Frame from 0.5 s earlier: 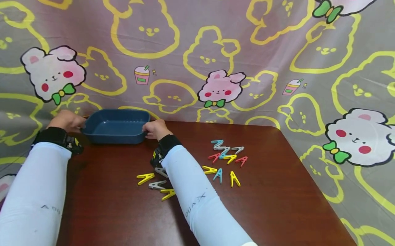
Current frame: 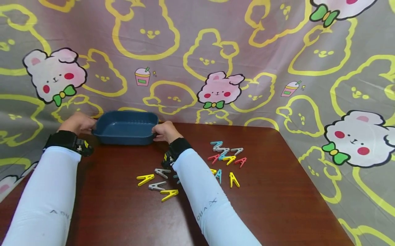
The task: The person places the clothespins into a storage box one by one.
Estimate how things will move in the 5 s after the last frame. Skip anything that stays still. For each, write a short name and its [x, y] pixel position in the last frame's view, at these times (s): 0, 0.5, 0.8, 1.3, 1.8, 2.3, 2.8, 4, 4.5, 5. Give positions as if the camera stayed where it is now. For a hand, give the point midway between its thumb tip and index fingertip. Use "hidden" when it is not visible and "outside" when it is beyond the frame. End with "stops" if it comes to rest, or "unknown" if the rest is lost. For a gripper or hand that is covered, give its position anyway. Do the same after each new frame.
dark blue storage box: [125, 128] [147, 128] [159, 128] [172, 129] [178, 130] [184, 131] [188, 132] [186, 132] stops
right hand: [157, 129] [176, 130] [187, 131] [199, 132] [205, 133] [211, 133] [215, 136] [213, 130] [207, 135] [208, 133]

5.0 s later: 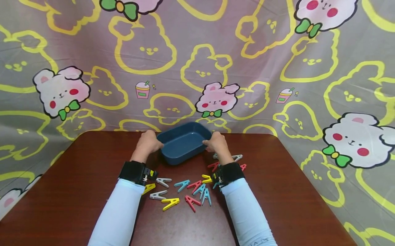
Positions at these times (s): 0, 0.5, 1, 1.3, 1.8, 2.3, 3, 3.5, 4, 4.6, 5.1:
white clothespin: [237, 158] [237, 158] [237, 158] [237, 158] [237, 158] [237, 158] [237, 158] [237, 158] [233, 159] [232, 159] [230, 148]
left hand: [159, 142] [163, 143] [165, 139] [166, 145] [165, 149] stops
right hand: [207, 140] [206, 138] [202, 146] [203, 143] [201, 142] [200, 142] [228, 148] [235, 159] [233, 160] [236, 161] [232, 150]

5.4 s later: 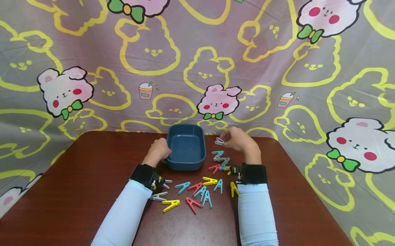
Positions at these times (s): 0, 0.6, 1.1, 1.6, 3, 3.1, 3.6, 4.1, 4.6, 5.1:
white clothespin: [220, 141] [195, 140] [187, 152] [187, 155] stops
right hand: [222, 143] [196, 142] [188, 151] [188, 154] [222, 144] [222, 148] [222, 153] [225, 151] [215, 150] [217, 151]

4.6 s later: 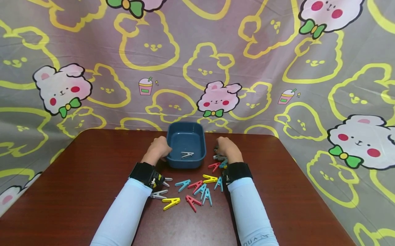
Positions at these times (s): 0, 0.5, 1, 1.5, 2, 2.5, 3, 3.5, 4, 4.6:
light blue clothespin: [217, 148] [216, 149] [217, 149] [217, 149] [216, 147] [208, 134] [195, 138] [193, 142] [192, 150] [192, 150]
right hand: [216, 148] [217, 149] [218, 148] [218, 146] [216, 143] [209, 135] [195, 138] [194, 143] stops

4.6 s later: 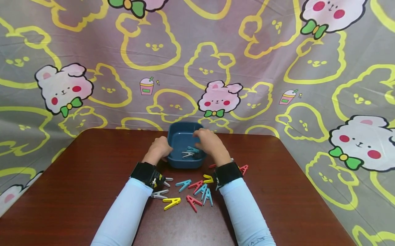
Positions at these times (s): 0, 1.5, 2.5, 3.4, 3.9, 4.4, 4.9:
white clothespin: hidden [221, 158] [220, 154] [221, 152] [221, 152] [221, 150] [217, 141]
right hand: [194, 142] [218, 156] [216, 153] [221, 154] [221, 153] [220, 151] [216, 143]

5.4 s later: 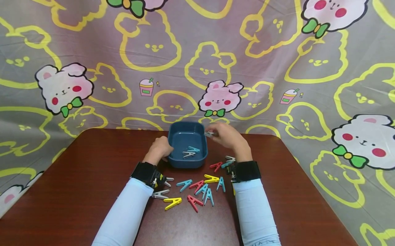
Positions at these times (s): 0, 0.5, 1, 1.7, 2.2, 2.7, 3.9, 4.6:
white clothespin: [210, 135] [199, 140] [194, 148] [193, 152] [194, 154] stops
right hand: [208, 136] [196, 144] [192, 151] [191, 155] [192, 155] [203, 144] [228, 157] [229, 157]

